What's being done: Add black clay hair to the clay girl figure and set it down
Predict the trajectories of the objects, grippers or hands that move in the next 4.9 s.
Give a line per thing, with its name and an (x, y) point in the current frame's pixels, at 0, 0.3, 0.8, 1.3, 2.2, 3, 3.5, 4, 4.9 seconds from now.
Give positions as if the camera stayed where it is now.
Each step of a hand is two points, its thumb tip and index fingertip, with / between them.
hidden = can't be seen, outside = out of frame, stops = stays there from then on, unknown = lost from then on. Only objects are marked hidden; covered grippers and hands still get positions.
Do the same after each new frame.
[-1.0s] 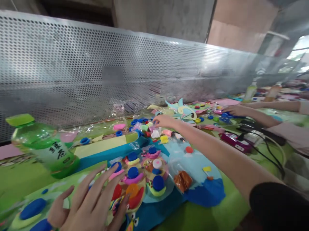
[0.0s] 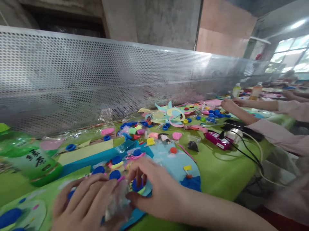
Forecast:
clay girl figure with black hair: (165, 138) (165, 138) (165, 138) (165, 138) (165, 138) (165, 138) (167, 140) (167, 140) (125, 167)
small plastic bag of white clay: (118, 199) hidden hidden hidden (138, 127) (131, 136) stops
right hand: (129, 200)/(126, 186) (119, 206)/(110, 205) (116, 201)/(107, 212) (123, 205)/(127, 207) (197, 147)/(202, 151) (163, 126)/(164, 127) (167, 135)/(168, 137) (166, 136)/(166, 138) (138, 161)/(138, 163)

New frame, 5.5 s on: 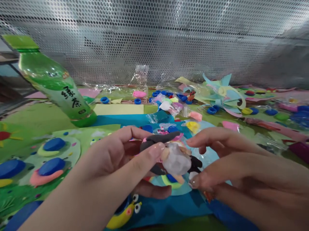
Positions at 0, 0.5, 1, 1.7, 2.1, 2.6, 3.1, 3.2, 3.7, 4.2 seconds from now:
clay girl figure with black hair: (173, 158) (179, 162) (184, 166) (187, 168) (191, 174) (192, 176) (191, 169) (194, 172) (190, 177) (192, 182)
left hand: (166, 145)/(161, 139) (179, 150)/(174, 148) (190, 161)/(174, 154) (188, 174)/(177, 165) (197, 182)/(183, 154) (195, 177)/(181, 151) (183, 176)/(185, 149) (185, 178)/(182, 148) (195, 190)/(185, 150) (200, 190)/(186, 150)
right hand: (196, 177)/(198, 190) (190, 175)/(199, 132) (188, 187)/(196, 137) (186, 169)/(191, 129) (194, 160)/(196, 117) (199, 163)/(197, 123) (188, 175)/(191, 165) (191, 174)/(194, 163) (193, 181)/(197, 123) (192, 177)/(201, 122)

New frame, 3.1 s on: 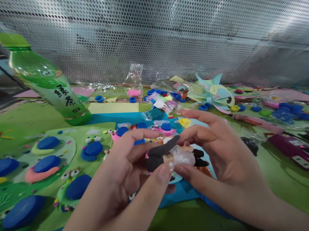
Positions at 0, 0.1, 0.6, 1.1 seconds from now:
clay girl figure with black hair: (176, 157) (178, 158) (175, 163) (177, 167)
left hand: (168, 161)/(170, 138) (169, 163)/(167, 138) (178, 172)/(168, 139) (182, 172)/(169, 138)
right hand: (173, 161)/(175, 152) (175, 159)/(177, 150) (176, 165)/(181, 117) (176, 162)/(184, 116)

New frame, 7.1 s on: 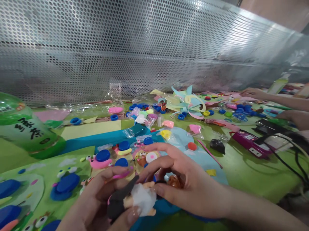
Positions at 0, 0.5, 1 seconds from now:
clay girl figure with black hair: (139, 199) (141, 187) (142, 186)
right hand: (152, 188)/(143, 149) (148, 197)/(140, 181) (150, 186)/(140, 204)

